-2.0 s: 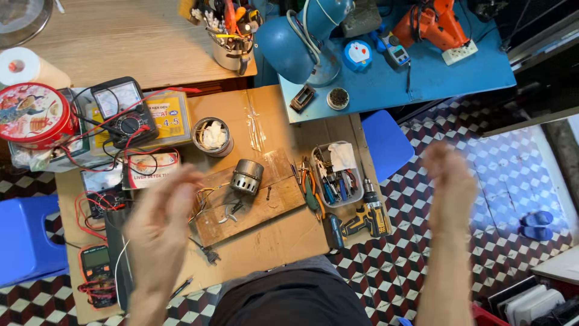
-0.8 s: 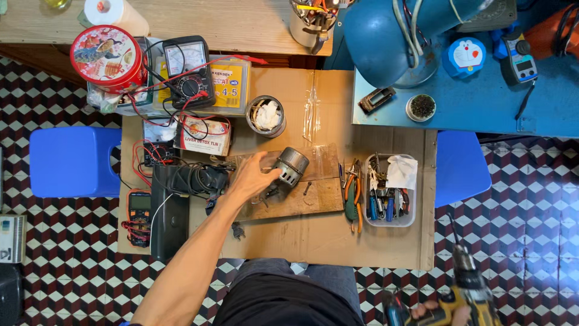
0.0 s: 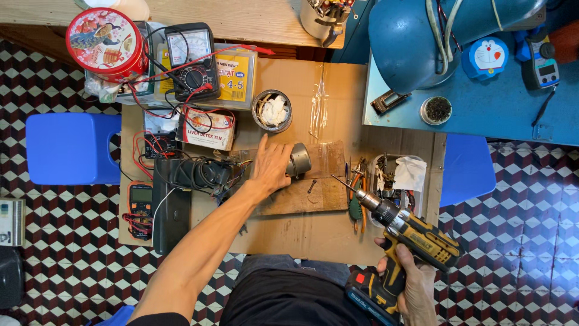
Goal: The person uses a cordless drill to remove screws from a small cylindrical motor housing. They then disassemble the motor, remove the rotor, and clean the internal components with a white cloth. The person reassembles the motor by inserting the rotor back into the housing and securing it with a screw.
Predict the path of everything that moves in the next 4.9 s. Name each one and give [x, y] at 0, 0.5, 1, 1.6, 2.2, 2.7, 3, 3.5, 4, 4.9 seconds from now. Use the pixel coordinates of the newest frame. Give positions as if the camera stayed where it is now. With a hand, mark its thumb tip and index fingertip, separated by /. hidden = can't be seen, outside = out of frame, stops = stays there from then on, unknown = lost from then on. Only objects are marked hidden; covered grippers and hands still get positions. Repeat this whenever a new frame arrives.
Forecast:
yellow and black cordless drill: [398, 249] [382, 229] [370, 219] [360, 216] [355, 214] [356, 213] [387, 235] [417, 259] [413, 241] [416, 223]
cylindrical metal motor: [294, 160] [285, 175] [285, 172] [288, 178] [287, 178] [286, 178] [290, 179] [288, 178] [289, 169] hidden
left hand: [287, 179]/[292, 145] [281, 193]/[278, 158] [288, 185]/[276, 153] [284, 190]/[280, 168] [282, 189]/[278, 167] [282, 189]/[278, 167] [284, 191]/[281, 168] [286, 187]/[284, 157] [289, 180]/[283, 144] [318, 153]/[314, 141]
right hand: [399, 246]/[397, 234] [375, 223]/[372, 213] [368, 211]/[360, 207] [354, 208]/[348, 208] [349, 206]/[343, 208] [353, 204]/[347, 204] [392, 226]/[386, 224] [446, 239]/[427, 229] [412, 222]/[403, 224] [391, 200]/[389, 200]

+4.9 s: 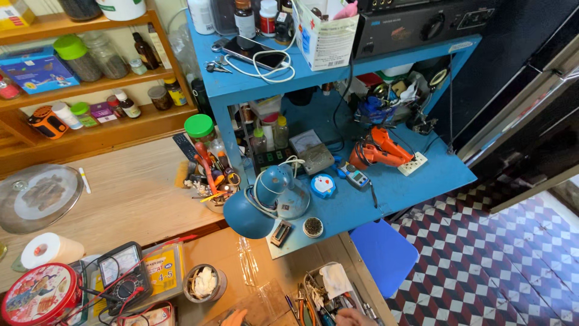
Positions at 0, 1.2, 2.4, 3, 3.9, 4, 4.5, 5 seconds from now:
small black and silver container: hidden hidden hidden hidden [278, 102] [308, 123] [345, 288] outside
left hand: [253, 298]/[247, 290] [315, 308]/[317, 306] [316, 271]/[285, 252] [331, 226]/[325, 213] [355, 249]/[351, 237] [350, 247]/[346, 235] [351, 306]/[328, 279] outside
right hand: [330, 309]/[333, 309] outside/[343, 318] [271, 112]/[267, 114] [228, 137]/[222, 127] [275, 111]/[280, 98] [309, 131]/[311, 116] [363, 276]/[338, 273] [320, 317]/outside

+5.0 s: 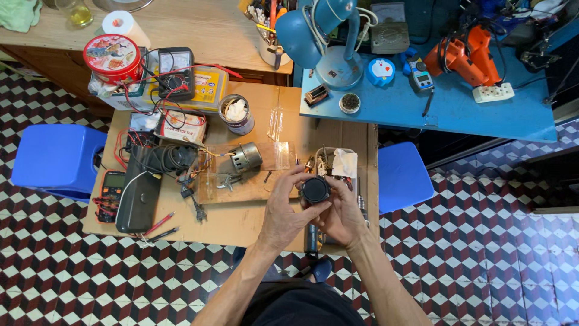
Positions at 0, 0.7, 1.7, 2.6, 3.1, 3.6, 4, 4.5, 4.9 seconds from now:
small black and silver container: [315, 191] [270, 166] [269, 161] [270, 171] [270, 160] [268, 157] [269, 158] [269, 160] [276, 163]
left hand: [325, 204]/[308, 176] [255, 164]/[271, 154] [264, 171]/[266, 138] [264, 148]/[268, 166] [256, 149]/[274, 152] [256, 146]/[270, 151] [256, 147]/[268, 151] [256, 149]/[265, 154] [264, 148]/[276, 151]
right hand: [329, 177]/[311, 186] [270, 167]/[278, 153] [258, 166]/[271, 145] [269, 179]/[268, 151] [255, 158]/[273, 143] [255, 159]/[269, 137] [257, 162]/[268, 137] [258, 165]/[268, 140] [268, 169]/[279, 142]

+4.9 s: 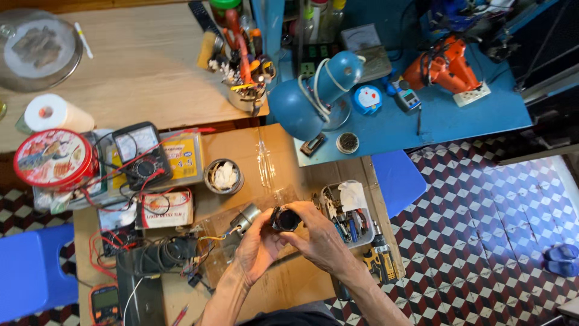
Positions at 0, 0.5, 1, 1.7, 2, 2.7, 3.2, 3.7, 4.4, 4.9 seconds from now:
yellow and black cordless drill: [375, 262] [375, 262] [375, 262] [375, 262] [370, 267] outside [303, 258] [300, 250] [300, 246] [300, 244]
cylindrical metal motor: [245, 219] [245, 219] [245, 219] [252, 233] [254, 239] [247, 235] [246, 229] [246, 233] stops
small black and silver container: [286, 220] [357, 174] [384, 124] stops
left hand: [269, 209]/[281, 207] [361, 193]/[366, 147] [261, 252]/[252, 230] [245, 248]/[248, 215] [238, 254]/[252, 222] [237, 244]/[245, 216] [249, 236]/[237, 216] [245, 243]/[240, 222] stops
right hand: [285, 238]/[288, 205] [346, 175]/[352, 162] [366, 124]/[397, 103] [350, 275]/[355, 276] [371, 252]/[365, 254] [416, 321]/[404, 303] [307, 255]/[306, 249] [305, 252]/[303, 248] [306, 250]/[300, 246] [305, 243]/[300, 244]

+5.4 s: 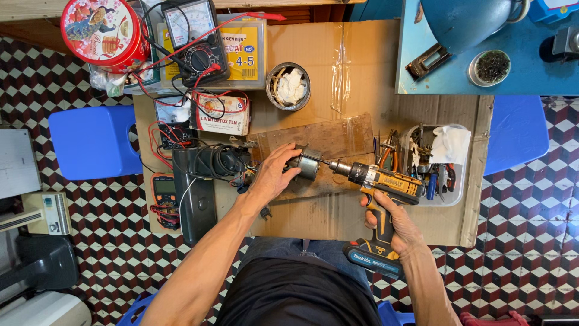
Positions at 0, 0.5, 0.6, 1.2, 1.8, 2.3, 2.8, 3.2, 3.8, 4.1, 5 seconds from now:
yellow and black cordless drill: [383, 206] [383, 205] [383, 205] [389, 210] [403, 219] [416, 241] [441, 304] [449, 255] [437, 240] [420, 235] [420, 235]
blue Doraemon box: [552, 8] [552, 8] [552, 8] [552, 8] [552, 8] [552, 8] [552, 8] [552, 8] [552, 8] [552, 8] [573, 21]
small dark screw: hidden hidden hidden [299, 147] hidden hidden hidden hidden [375, 142] [386, 154] hidden
left hand: [301, 170]/[301, 149] [300, 169]/[301, 148] [301, 169]/[301, 148] [301, 152]/[299, 146] [319, 149]/[319, 139] [327, 122]/[331, 117] [334, 116]/[332, 114] [330, 120]/[330, 117] [378, 145]/[375, 146] [386, 157]/[383, 158] [363, 181]/[363, 178]
right hand: [377, 191]/[369, 188] [378, 191]/[370, 188] [378, 191]/[370, 188] [387, 196]/[376, 191] [403, 207]/[389, 199] [418, 230]/[403, 219] [452, 297]/[439, 273] [464, 243]/[446, 225] [419, 220]/[400, 221] [435, 197]/[431, 220] [530, 42]/outside

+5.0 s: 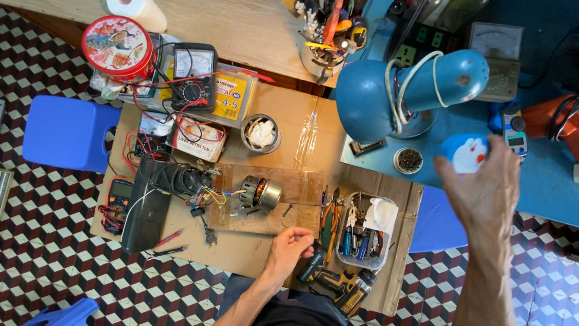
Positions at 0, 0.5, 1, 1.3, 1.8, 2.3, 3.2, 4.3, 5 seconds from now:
blue Doraemon box: [465, 156] [331, 217] [326, 224] [328, 233] [315, 234] [309, 240] [305, 238] [305, 240] [308, 234]
left hand: [309, 237]/[311, 234] [306, 215]/[312, 203] [307, 227]/[311, 215] [306, 229]/[309, 218] [291, 223]/[301, 219] [301, 227]/[299, 232] [291, 234]/[303, 241] [289, 224]/[297, 228] [262, 202]/[273, 211]
right hand: [438, 162]/[491, 143] [314, 229]/[345, 197] [309, 235]/[344, 211] [306, 241]/[344, 225] [293, 246]/[328, 223] [290, 261]/[321, 222] [338, 229]/[324, 221] [306, 237]/[333, 226] [324, 251]/[333, 228]

